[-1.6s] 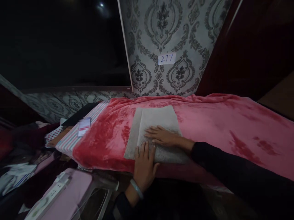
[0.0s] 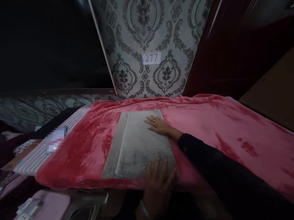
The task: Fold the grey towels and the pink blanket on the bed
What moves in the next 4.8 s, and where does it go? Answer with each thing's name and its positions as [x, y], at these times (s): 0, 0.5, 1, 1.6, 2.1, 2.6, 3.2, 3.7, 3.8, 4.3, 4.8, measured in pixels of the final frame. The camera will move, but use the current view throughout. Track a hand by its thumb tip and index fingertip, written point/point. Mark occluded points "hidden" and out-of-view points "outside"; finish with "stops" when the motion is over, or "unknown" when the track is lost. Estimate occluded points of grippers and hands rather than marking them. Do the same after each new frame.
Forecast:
left hand: [172, 183]/[175, 170] [173, 184]/[176, 172] [145, 179]/[145, 163] [148, 178]/[146, 165] [128, 178]/[130, 160] [131, 179]/[131, 162] [157, 177]/[157, 158] [155, 178]/[155, 162] [150, 171]/[148, 154] [148, 170]/[140, 152] [133, 176]/[133, 162]
right hand: [148, 128]/[144, 121] [151, 116]/[150, 111] [128, 137]/[124, 130] [130, 119]/[129, 113] [146, 156]/[141, 143] [170, 165]/[170, 147] [172, 165]/[168, 148] [172, 167]/[165, 154] [163, 167]/[156, 151] [154, 170]/[146, 157] [158, 172]/[150, 158]

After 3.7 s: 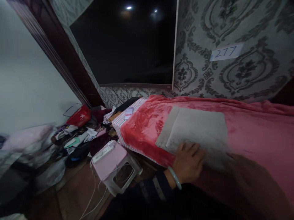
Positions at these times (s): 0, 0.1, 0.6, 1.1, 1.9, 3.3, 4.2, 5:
left hand: [204, 163]/[206, 151] [199, 155]/[200, 141] [195, 156]/[189, 139] [180, 153]/[182, 142] [182, 156]/[186, 150] [176, 155]/[178, 148] [208, 169]/[211, 153] [204, 166]/[210, 153]
right hand: [228, 166]/[219, 152] [215, 159]/[209, 145] [201, 160]/[194, 147] [208, 161]/[200, 148] [178, 117]/[176, 112] [170, 111]/[168, 108] [194, 133]/[188, 125] [211, 113]/[210, 107]

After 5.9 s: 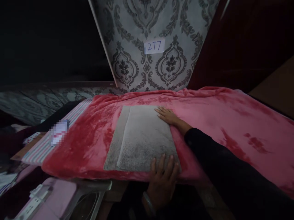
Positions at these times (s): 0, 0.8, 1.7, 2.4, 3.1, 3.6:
grey towel: [142, 136] [142, 136] [142, 136] [142, 136] [143, 133] [145, 126]
left hand: [176, 179]/[178, 165] [154, 181]/[151, 162] [128, 178]/[129, 165] [133, 175]/[130, 161] [142, 162]/[146, 148] [137, 137]/[142, 132]
right hand: [157, 116]/[154, 110] [142, 153]/[135, 144] [118, 131]/[116, 125] [179, 144]/[180, 131] [169, 149]/[164, 137] [171, 155]/[168, 151]

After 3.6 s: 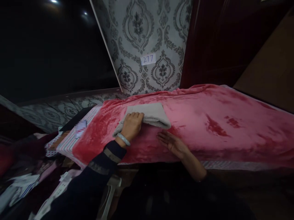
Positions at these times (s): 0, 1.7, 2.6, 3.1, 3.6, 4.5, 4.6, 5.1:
grey towel: [145, 115] [153, 125] stops
left hand: [139, 120]/[143, 118] [131, 115]/[129, 115] [142, 122]/[141, 115] [143, 122]/[141, 115] [140, 115]/[139, 110] [141, 118]/[139, 111] [142, 124]/[142, 116] [142, 130]/[142, 123]
right hand: [165, 134]/[163, 132] [174, 115]/[174, 111] [142, 123]/[142, 116] [172, 126]/[174, 118] [144, 113]/[141, 108] [163, 118]/[165, 111] [151, 126]/[150, 118] [172, 135]/[175, 126]

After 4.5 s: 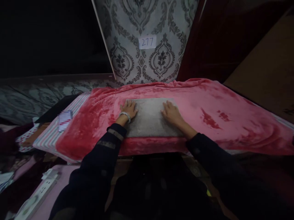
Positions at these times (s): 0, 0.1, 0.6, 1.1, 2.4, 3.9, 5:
left hand: [137, 110]/[135, 103] [138, 116]/[138, 108] [138, 123]/[138, 116] [129, 124]/[129, 118] [120, 128]/[122, 128] [134, 111]/[132, 106] [132, 107]/[133, 104]
right hand: [161, 110]/[163, 104] [148, 118]/[147, 110] [169, 128]/[172, 119] [157, 130]/[155, 118] [137, 132]/[138, 122] [135, 112]/[133, 106] [153, 107]/[155, 101]

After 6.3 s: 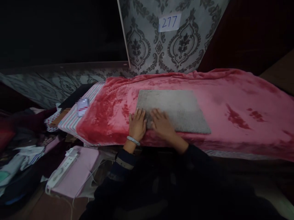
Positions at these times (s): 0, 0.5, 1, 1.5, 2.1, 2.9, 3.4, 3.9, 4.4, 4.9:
left hand: [144, 120]/[144, 112] [144, 122]/[145, 113] [144, 122]/[144, 113] [143, 121]/[145, 113] [137, 123]/[141, 115] [139, 126]/[143, 119] [147, 96]/[144, 92] [147, 99]/[144, 94] [150, 105]/[145, 97] [148, 125]/[145, 114]
right hand: [152, 122]/[150, 113] [181, 127]/[184, 117] [174, 119]/[177, 108] [170, 114]/[174, 107] [147, 130]/[145, 117] [142, 118]/[140, 110] [148, 99]/[146, 93] [146, 99]/[142, 94] [145, 97]/[142, 93] [144, 96]/[142, 92]

